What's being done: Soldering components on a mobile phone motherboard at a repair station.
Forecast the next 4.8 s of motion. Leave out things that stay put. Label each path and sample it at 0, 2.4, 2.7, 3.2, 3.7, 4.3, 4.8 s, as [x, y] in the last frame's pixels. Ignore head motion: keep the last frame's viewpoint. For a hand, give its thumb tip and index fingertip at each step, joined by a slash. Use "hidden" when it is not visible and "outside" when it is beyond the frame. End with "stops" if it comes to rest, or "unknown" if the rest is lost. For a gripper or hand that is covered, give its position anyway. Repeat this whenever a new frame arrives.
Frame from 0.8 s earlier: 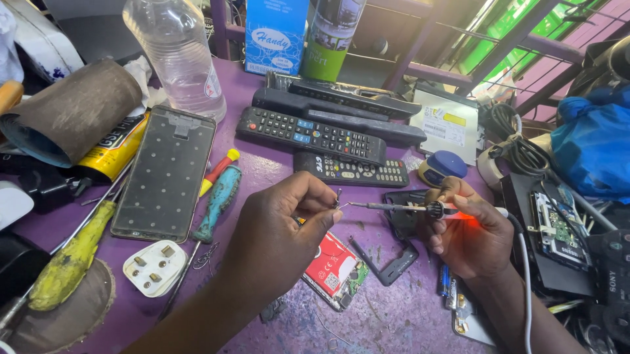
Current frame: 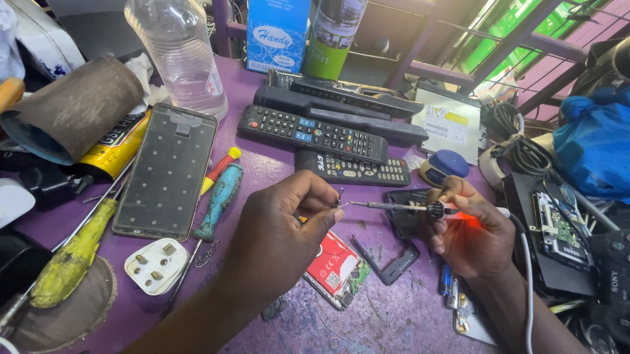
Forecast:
soldering iron with translucent red-lit handle: [436, 209] hidden [491, 206] [473, 220] [445, 216] [434, 218] [431, 220]
twisted bundle of solder wire: [339, 198] [330, 188] [332, 200] [355, 194] [339, 190] [333, 189] [333, 189]
left hand: [337, 212]/[335, 206] [329, 206]/[329, 201] [327, 216]/[329, 211] [338, 198]/[349, 203] [329, 194]/[336, 193] [320, 198]/[323, 202] [320, 198]/[323, 203]
right hand: [455, 204]/[456, 201] outside [501, 225]/[496, 201] [474, 207]/[471, 224] [445, 206]/[442, 219] [433, 214]/[428, 223] [430, 215]/[427, 224]

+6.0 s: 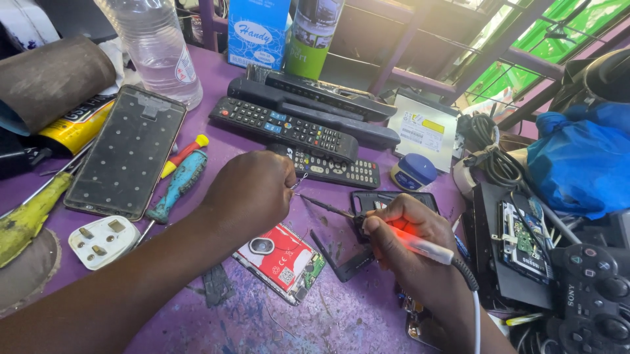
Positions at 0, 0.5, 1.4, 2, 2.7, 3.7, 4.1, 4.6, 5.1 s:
soldering iron with translucent red-lit handle: [376, 227] [392, 212] [401, 209] [386, 208] [385, 208] [391, 209] [400, 203] stops
twisted bundle of solder wire: [297, 183] [297, 182] [297, 182] [298, 183] [299, 182] [300, 183] [308, 183] stops
left hand: [279, 190]/[285, 200] [282, 191]/[286, 197] [285, 193]/[287, 196] [282, 191]/[288, 196] [284, 191]/[288, 195] [285, 191]/[290, 194] [295, 194]/[299, 194] stops
right hand: [368, 219]/[383, 238] [390, 205]/[392, 218] [419, 187]/[403, 203] [398, 188]/[387, 201] [400, 185]/[387, 201] [403, 192]/[407, 213] [415, 185]/[419, 207] stops

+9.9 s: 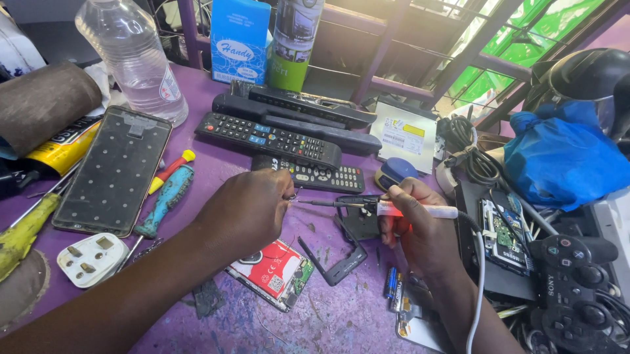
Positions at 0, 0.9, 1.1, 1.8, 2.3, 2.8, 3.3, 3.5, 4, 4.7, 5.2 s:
soldering iron with translucent red-lit handle: [378, 207] [377, 208] [377, 208] [382, 207] [481, 236] [546, 317] [474, 275] [463, 274] [445, 280] [433, 280] [424, 278]
twisted bundle of solder wire: [292, 197] [293, 197] [293, 197] [293, 194] [287, 207] [280, 204] stops
left hand: [280, 205]/[286, 203] [280, 206]/[285, 203] [280, 206]/[284, 205] [280, 204]/[285, 202] [274, 205]/[280, 209] [256, 254]/[259, 245] [294, 313]/[285, 285] [296, 314]/[291, 284] [290, 299]/[279, 303] [276, 294]/[280, 305] [272, 293]/[272, 308]
right hand: [391, 191]/[400, 210] [391, 191]/[401, 210] [390, 191]/[401, 210] [396, 190]/[403, 208] [487, 223]/[475, 230] [581, 337]/[540, 294] [525, 263]/[482, 265] [512, 262]/[468, 264] [475, 271]/[449, 266] [463, 268]/[445, 265] [449, 264]/[428, 268]

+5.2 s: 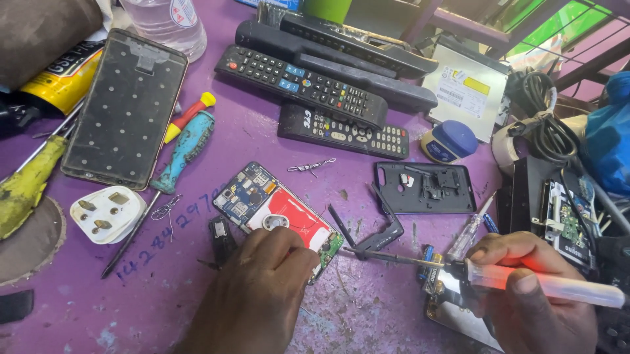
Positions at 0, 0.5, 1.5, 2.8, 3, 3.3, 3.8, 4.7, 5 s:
soldering iron with translucent red-lit handle: [476, 273] [465, 274] [441, 271] [437, 271] [446, 270] [474, 270] [443, 275] stops
left hand: [299, 266]/[299, 282] [289, 276]/[306, 278] [306, 306]/[310, 284] [298, 299]/[316, 273] [294, 296]/[310, 282] [282, 313]/[288, 315] [291, 299]/[323, 267] stops
right hand: [517, 268]/[480, 261] [498, 271]/[466, 260] [460, 259]/[445, 262] [457, 255]/[441, 262] [471, 254]/[454, 258] [503, 257]/[486, 252] [461, 263]/[445, 266] stops

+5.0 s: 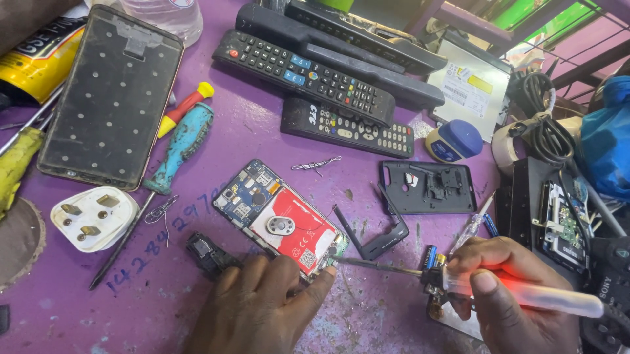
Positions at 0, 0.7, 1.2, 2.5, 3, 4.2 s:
soldering iron with translucent red-lit handle: [454, 282] [450, 282] [451, 280] [519, 263] [513, 262] [483, 246]
left hand: [298, 304]/[330, 270] [303, 303]/[330, 270] [299, 304]/[330, 270] [283, 283]/[286, 268] [321, 228]/[314, 232] [357, 257]/[349, 272]
right hand: [478, 272]/[459, 273] [474, 274]/[450, 273] [473, 271]/[452, 270] [572, 271]/[530, 250] [559, 271]/[531, 248] [419, 281]/[449, 263]

